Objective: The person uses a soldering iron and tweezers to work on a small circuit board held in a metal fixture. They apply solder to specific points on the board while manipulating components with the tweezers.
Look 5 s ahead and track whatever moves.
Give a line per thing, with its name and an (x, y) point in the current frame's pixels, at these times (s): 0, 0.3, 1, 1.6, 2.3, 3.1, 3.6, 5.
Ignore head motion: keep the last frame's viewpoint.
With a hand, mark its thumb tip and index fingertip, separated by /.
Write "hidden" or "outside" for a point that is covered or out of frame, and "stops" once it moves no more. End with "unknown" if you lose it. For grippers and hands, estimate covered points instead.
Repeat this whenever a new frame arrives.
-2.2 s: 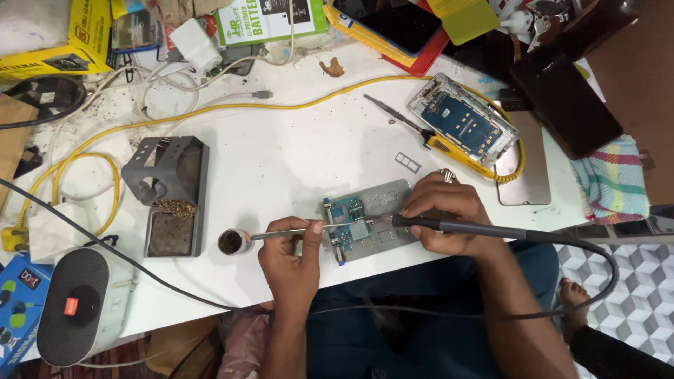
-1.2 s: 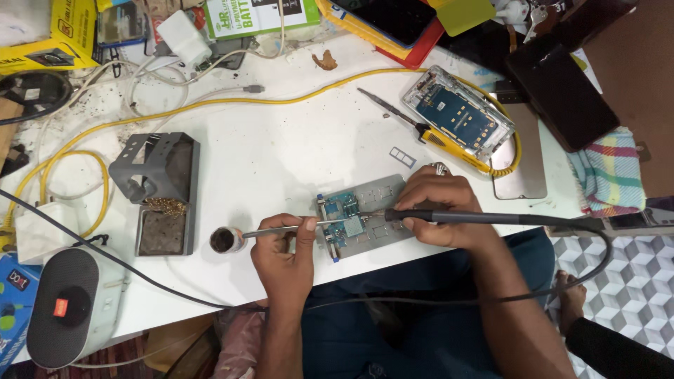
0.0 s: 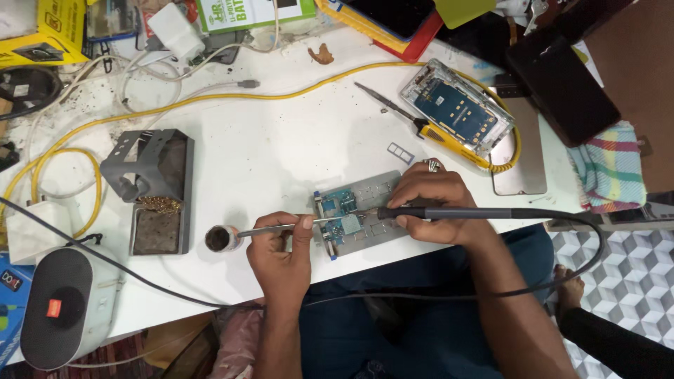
black and grey soldering iron: (437, 213) (435, 212) (429, 209) (428, 211) (437, 225) (448, 189) (465, 190) (471, 212)
metal tweezers: (289, 226) (288, 226) (285, 225) (287, 226) (288, 229) (288, 219) (294, 217) (304, 254)
left hand: (309, 220)/(296, 217) (308, 220)/(295, 217) (306, 220)/(293, 217) (306, 221)/(293, 218) (307, 223)/(297, 221) (296, 211)/(287, 212) (303, 208)/(299, 210) (305, 246)/(302, 246)
right hand: (404, 223)/(396, 208) (404, 223)/(394, 208) (392, 216)/(389, 202) (393, 219)/(387, 204) (401, 232)/(390, 213) (420, 188)/(419, 165) (430, 186)/(432, 158) (435, 205)/(436, 186)

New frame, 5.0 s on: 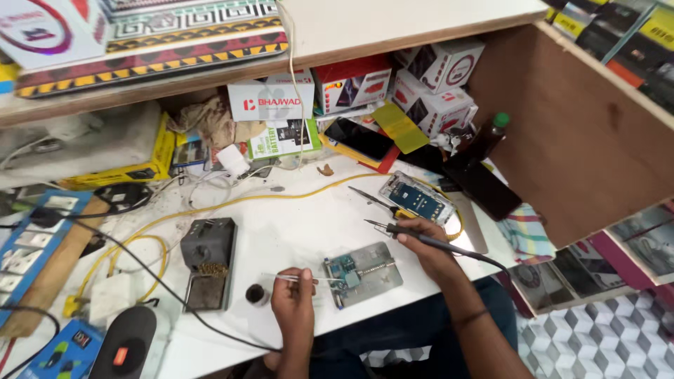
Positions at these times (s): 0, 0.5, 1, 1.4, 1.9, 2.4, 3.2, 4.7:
black and grey soldering iron: (423, 238) (421, 262) (417, 269) (416, 270) stops
metal tweezers: (307, 279) (305, 288) (310, 294) (307, 298) (309, 299) (308, 301) stops
left hand: (308, 271)/(306, 274) (316, 284)/(312, 281) (319, 290)/(317, 287) (316, 292)/(313, 291) (321, 294)/(319, 291) stops
right hand: (398, 236)/(397, 224) (394, 272)/(392, 261) (389, 277)/(388, 267) (389, 277)/(388, 267) stops

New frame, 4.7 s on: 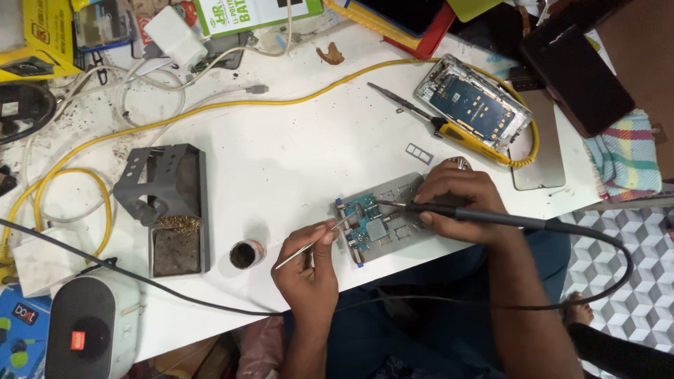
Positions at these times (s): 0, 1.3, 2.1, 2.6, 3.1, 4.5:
metal tweezers: (313, 243) (323, 248) (324, 250) (325, 251) (325, 253) (317, 253)
left hand: (329, 234)/(327, 230) (338, 243)/(335, 237) (339, 245)/(335, 239) (339, 246)/(335, 239) (338, 247)/(335, 240) (332, 243)/(329, 240)
right hand: (424, 220)/(425, 204) (423, 222)/(419, 207) (422, 224)/(420, 209) (420, 228)/(417, 213) (423, 230)/(417, 211) (423, 234)/(421, 219)

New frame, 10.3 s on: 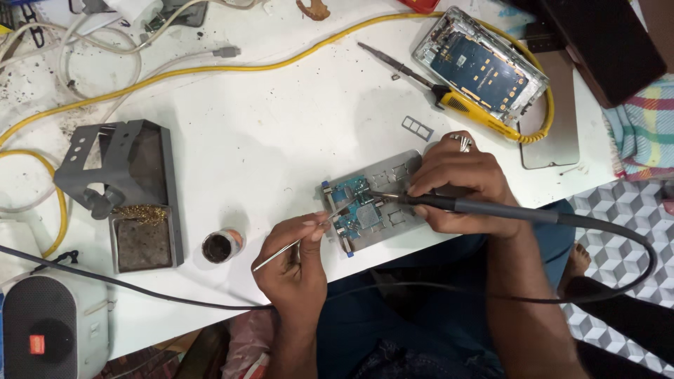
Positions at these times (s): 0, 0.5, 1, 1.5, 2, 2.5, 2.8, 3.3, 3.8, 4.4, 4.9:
metal tweezers: (299, 238) (300, 237) (299, 238) (301, 237) (300, 238) (300, 237) (300, 238) (312, 248) stops
left hand: (316, 228)/(314, 223) (316, 228)/(314, 223) (316, 229)/(312, 224) (316, 227)/(313, 222) (317, 227)/(313, 222) (318, 227)/(315, 221) (317, 228)/(315, 223) (329, 235)/(323, 235) (329, 233)/(326, 228) stops

